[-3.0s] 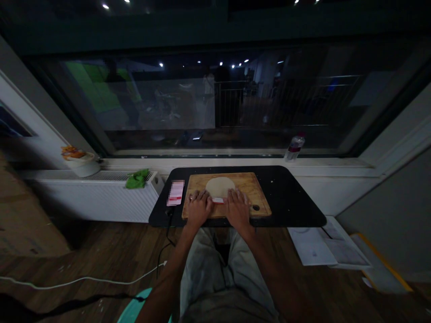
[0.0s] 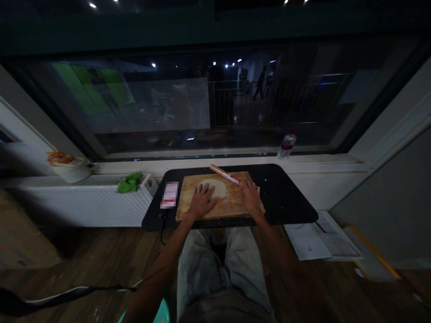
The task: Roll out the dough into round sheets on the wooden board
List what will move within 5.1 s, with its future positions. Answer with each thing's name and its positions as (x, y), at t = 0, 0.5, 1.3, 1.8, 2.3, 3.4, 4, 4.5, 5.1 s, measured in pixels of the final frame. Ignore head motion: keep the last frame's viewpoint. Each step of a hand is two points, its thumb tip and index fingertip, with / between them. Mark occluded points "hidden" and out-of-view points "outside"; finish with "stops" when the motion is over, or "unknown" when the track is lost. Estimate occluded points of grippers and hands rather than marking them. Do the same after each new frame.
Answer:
wooden rolling pin with red label: (230, 178) (229, 178) (218, 191) (220, 192) (220, 195) (219, 203) (219, 204) (218, 198) (216, 192)
round dough sheet: (212, 190) (212, 191) (219, 192) stops
left hand: (217, 198)/(214, 188) (214, 200)/(208, 188) (201, 180)/(201, 180) (208, 185)/(210, 181) (208, 187)/(209, 182) (204, 199)/(205, 190) (204, 208)/(201, 197) (204, 193)/(202, 187) (202, 185)/(201, 181)
right hand: (242, 187)/(239, 179) (242, 187)/(238, 179) (234, 190)/(230, 188) (235, 184)/(233, 179) (236, 191)/(236, 187) (235, 203)/(235, 192) (234, 204)/(234, 193) (230, 186)/(230, 180) (224, 177)/(225, 172)

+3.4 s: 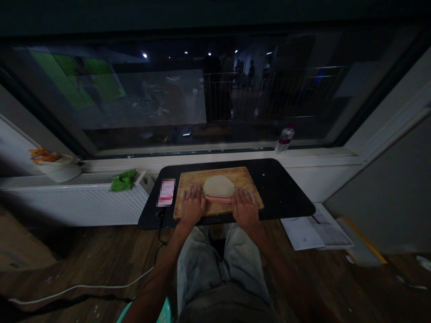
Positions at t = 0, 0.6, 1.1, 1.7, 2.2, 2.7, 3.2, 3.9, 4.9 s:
wooden rolling pin with red label: (218, 199) (217, 200) (216, 193) (214, 187) (215, 190) (216, 193) (218, 189) (231, 173) (228, 174)
left hand: (202, 196)/(202, 187) (203, 204)/(199, 193) (202, 189)/(200, 183) (200, 181)/(198, 177) (202, 186)/(201, 180) (203, 187)/(203, 181) (205, 179)/(202, 173) (233, 191)/(224, 183) (216, 188)/(212, 181)
right hand: (234, 198)/(233, 188) (233, 199)/(232, 188) (228, 182)/(228, 176) (222, 172)/(223, 167) (224, 178)/(224, 170) (228, 189)/(231, 178) (229, 191)/(224, 184) (241, 179)/(239, 173) (240, 180)/(237, 174)

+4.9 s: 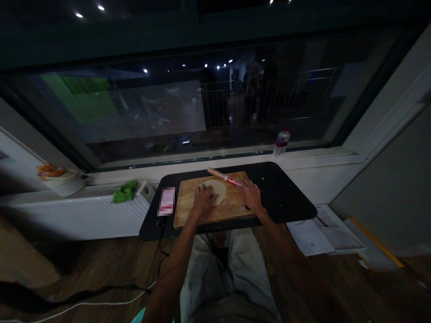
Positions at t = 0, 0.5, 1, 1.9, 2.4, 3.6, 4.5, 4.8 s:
wooden rolling pin with red label: (228, 179) (225, 181) (224, 181) (219, 191) (219, 193) (220, 205) (219, 209) (220, 201)
round dough sheet: (212, 193) (216, 194) (220, 196) (220, 197) stops
right hand: (239, 185)/(236, 180) (237, 187)/(233, 182) (237, 187)/(233, 182) (233, 185)/(230, 179) (234, 185)/(232, 179) (238, 204)/(235, 195) (237, 208)/(233, 202) (234, 194)/(231, 190)

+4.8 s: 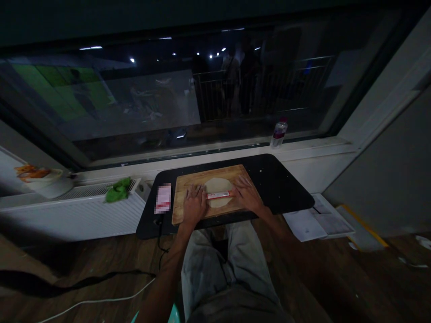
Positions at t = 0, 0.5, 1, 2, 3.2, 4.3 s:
wooden rolling pin with red label: (218, 195) (215, 186) (213, 183) (215, 186) (221, 191) (224, 200)
left hand: (203, 192)/(205, 186) (202, 176)/(201, 174) (201, 173)/(201, 174) (201, 177)/(200, 175) (213, 194)/(209, 186) (209, 190)/(210, 187)
right hand: (233, 187)/(229, 183) (227, 171)/(227, 166) (225, 165)/(227, 167) (222, 171)/(225, 163) (233, 177)/(231, 171) (241, 209)/(235, 195)

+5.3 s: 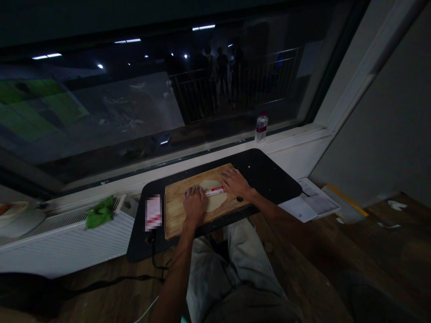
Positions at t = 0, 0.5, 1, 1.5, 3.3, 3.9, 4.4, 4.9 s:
wooden rolling pin with red label: (213, 192) (220, 175) (224, 172) (223, 174) (202, 186) (205, 190) (206, 191) (203, 185)
round dough sheet: (211, 196) (210, 196) (210, 196) (205, 191) (203, 195) stops
left hand: (201, 191)/(201, 188) (188, 179)/(188, 176) (212, 182)/(206, 180) (197, 181)/(195, 180) (189, 189)/(186, 182) (192, 193)/(190, 185) (193, 193)/(191, 184) (189, 182)/(185, 176)
right hand: (220, 181)/(218, 176) (229, 178)/(227, 173) (232, 177)/(232, 169) (232, 177)/(231, 171) (212, 176)/(207, 170) (218, 183)/(214, 175) (218, 183)/(215, 176) (212, 175)/(206, 167)

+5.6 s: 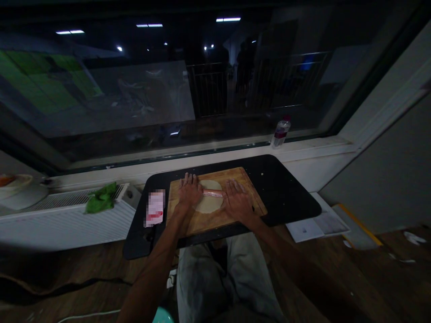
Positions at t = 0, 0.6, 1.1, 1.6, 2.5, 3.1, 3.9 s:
wooden rolling pin with red label: (211, 193) (213, 197) (214, 190) (214, 190) (213, 208) (211, 198) (210, 219)
left hand: (197, 184)/(195, 176) (200, 182)/(198, 174) (204, 175)/(201, 168) (203, 179)/(201, 174) (201, 216)/(200, 203) (197, 199)/(197, 192) (189, 230)/(199, 218)
right hand: (225, 193)/(224, 180) (222, 205)/(225, 189) (226, 184)/(230, 173) (227, 184)/(228, 172) (233, 210)/(227, 197) (224, 192)/(219, 183) (230, 217)/(221, 213)

